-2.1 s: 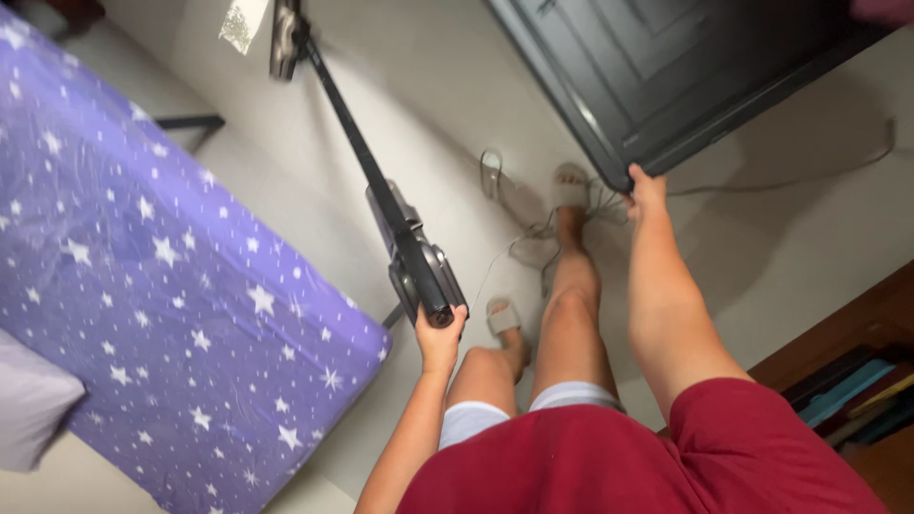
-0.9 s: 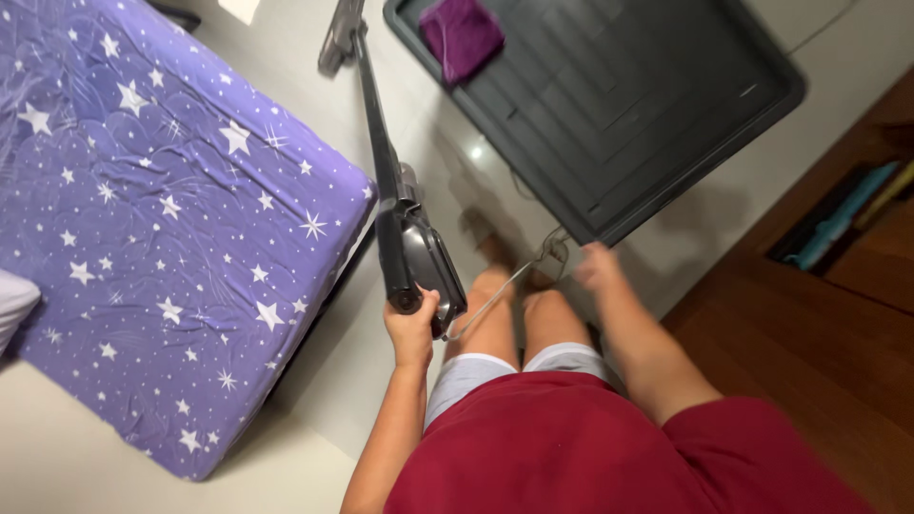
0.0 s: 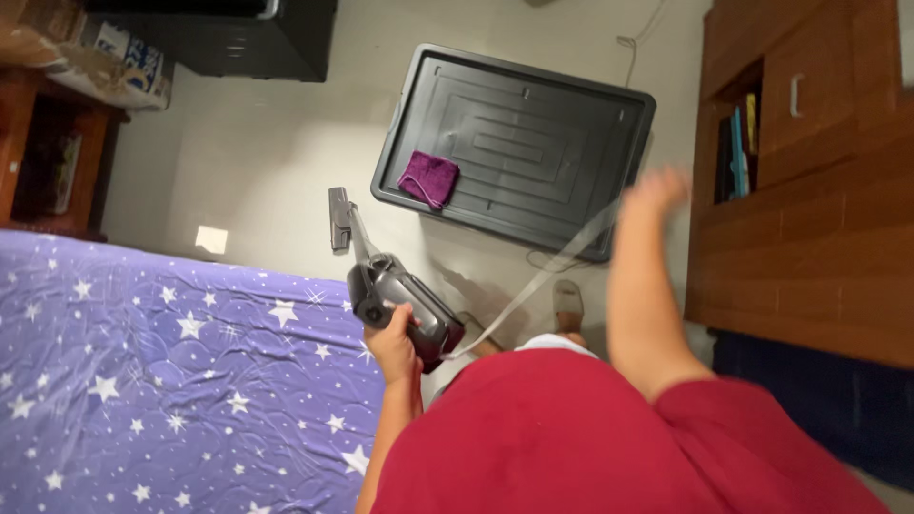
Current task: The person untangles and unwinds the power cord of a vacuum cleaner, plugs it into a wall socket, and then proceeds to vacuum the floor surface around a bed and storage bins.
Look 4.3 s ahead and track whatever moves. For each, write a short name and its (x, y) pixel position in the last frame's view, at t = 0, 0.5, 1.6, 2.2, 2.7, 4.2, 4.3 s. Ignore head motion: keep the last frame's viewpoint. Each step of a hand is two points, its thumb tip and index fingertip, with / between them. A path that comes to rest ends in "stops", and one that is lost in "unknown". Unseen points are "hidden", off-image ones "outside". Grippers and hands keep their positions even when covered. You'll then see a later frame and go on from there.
grey stick vacuum cleaner: (383, 286) (346, 284) (405, 119) (370, 126) (317, 166) (271, 46) (240, 53)
grey power cord: (586, 236) (541, 234) (566, 196) (513, 124) (511, 68) stops
left hand: (406, 304)/(398, 307) (376, 309)/(365, 308) (443, 139)/(431, 137) (419, 155)/(407, 151) (336, 201)/(339, 189) (234, 89)/(240, 75) (192, 84)/(202, 71)
right hand: (629, 138)/(631, 129) (443, 281)/(432, 268) (652, 38)/(659, 35) (479, 113)/(484, 103) (352, 153)/(349, 172) (312, 87)/(310, 93) (284, 91)/(283, 96)

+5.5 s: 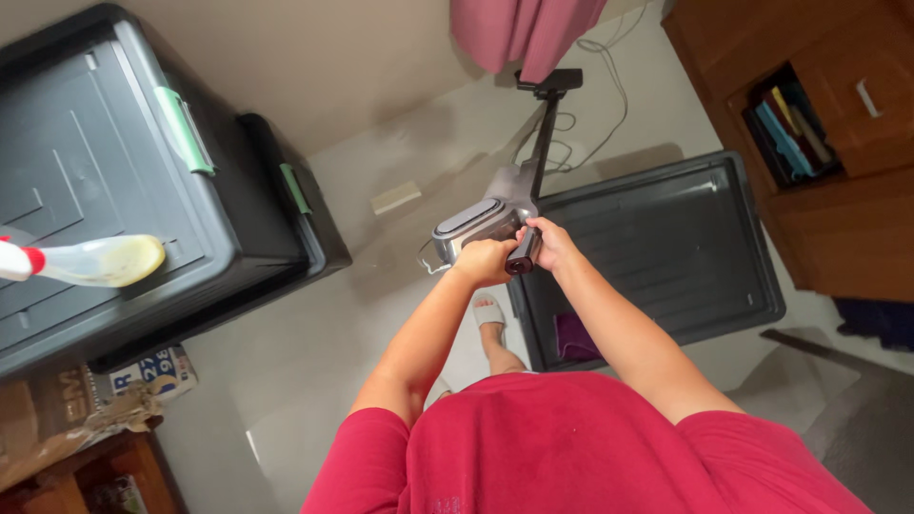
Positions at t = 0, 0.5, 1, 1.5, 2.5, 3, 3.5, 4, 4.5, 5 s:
grey stick vacuum cleaner: (504, 203) (469, 227) (410, 319) (413, 306) (400, 437) (438, 389) (400, 438) (366, 338) (370, 318) (362, 462)
left hand: (509, 271)/(516, 250) (487, 294)/(488, 277) (446, 386)/(438, 371) (455, 374)/(445, 352) outside/(417, 491) (450, 475)/(454, 444) outside/(427, 505) (407, 401)/(411, 394) (407, 394)/(412, 369) outside
right hand: (528, 219)/(527, 223) (498, 247)/(499, 251) (448, 319)/(448, 322) (454, 305)/(455, 307) (441, 428)/(439, 431) (475, 383)/(472, 386) (438, 434)/(439, 440) (419, 339)/(414, 353) (412, 319)/(415, 321) (421, 461)/(422, 456)

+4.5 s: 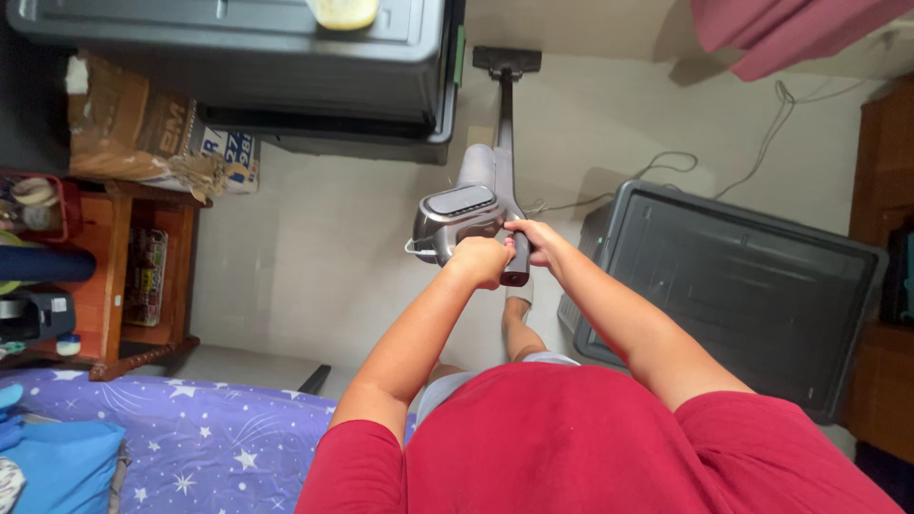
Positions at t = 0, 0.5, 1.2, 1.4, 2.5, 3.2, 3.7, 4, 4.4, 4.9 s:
grey stick vacuum cleaner: (481, 197) (420, 310) (410, 360) (440, 358) (666, 161) (588, 168) (450, 223) (433, 280) (397, 366) (393, 458)
left hand: (488, 277)/(503, 258) (416, 424)/(424, 410) (391, 465)/(399, 455) (405, 456)/(417, 447) (648, 225)/(665, 212) (567, 230)/(594, 208) (459, 295)/(465, 269) (441, 352)/(450, 328) (400, 457)/(406, 431) outside/(429, 500)
right hand: (507, 225)/(507, 228) (457, 345)/(458, 342) (449, 377)/(449, 380) (468, 385)/(465, 388) (678, 194)/(674, 200) (596, 199)/(607, 197) (469, 243)/(474, 238) (459, 291)/(466, 285) (426, 375)/(429, 377) (429, 447)/(431, 453)

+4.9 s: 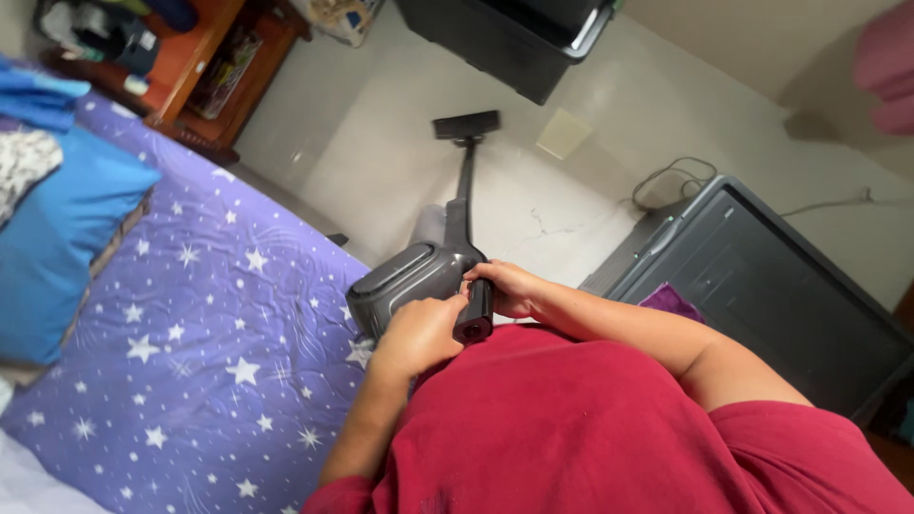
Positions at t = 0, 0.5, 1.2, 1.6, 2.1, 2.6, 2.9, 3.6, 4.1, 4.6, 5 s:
grey stick vacuum cleaner: (440, 257) (455, 241) (488, 160) (498, 162) (501, 161) (494, 170) (502, 163) (528, 158) (488, 145) (460, 124) (490, 82)
left hand: (468, 341)/(463, 301) (506, 285)/(482, 271) (523, 197)/(507, 202) (540, 204)/(533, 212) (543, 206)/(537, 213) (533, 217)/(525, 223) (546, 207)/(532, 210) (587, 202)/(570, 185) (540, 181)/(527, 161) (514, 153)/(501, 136) (556, 102)/(537, 82)
right hand: (468, 273)/(467, 281) (498, 223)/(489, 228) (579, 117)/(580, 101) (565, 81)/(563, 48) (571, 84)/(566, 52) (565, 82)/(562, 52) (564, 113)/(572, 68) (572, 175)/(555, 171) (522, 151)/(519, 150) (499, 128)/(498, 130) (537, 81)/(528, 90)

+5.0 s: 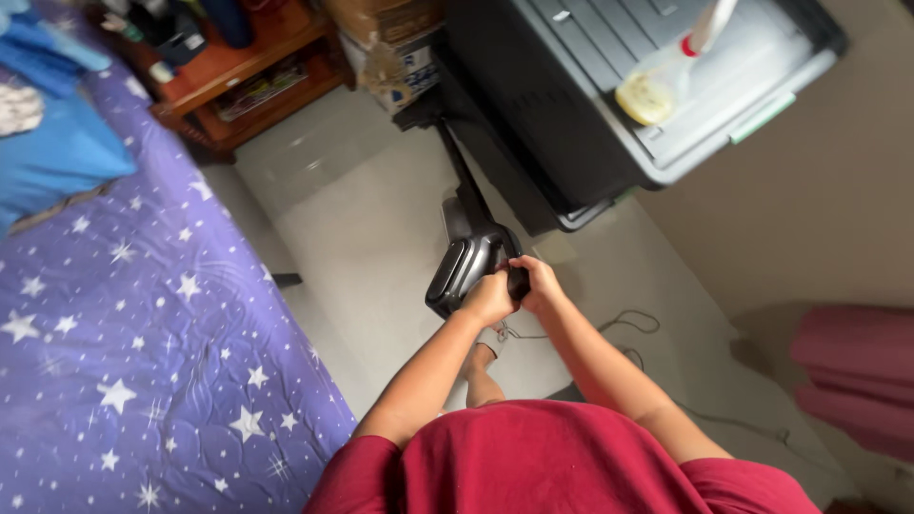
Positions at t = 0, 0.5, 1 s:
grey stick vacuum cleaner: (471, 246) (422, 292) (386, 380)
left hand: (516, 298)/(509, 269) (457, 353)/(451, 322) (391, 473)/(399, 449)
right hand: (514, 260)/(504, 262) (442, 314)/(447, 278) (420, 393)/(419, 390)

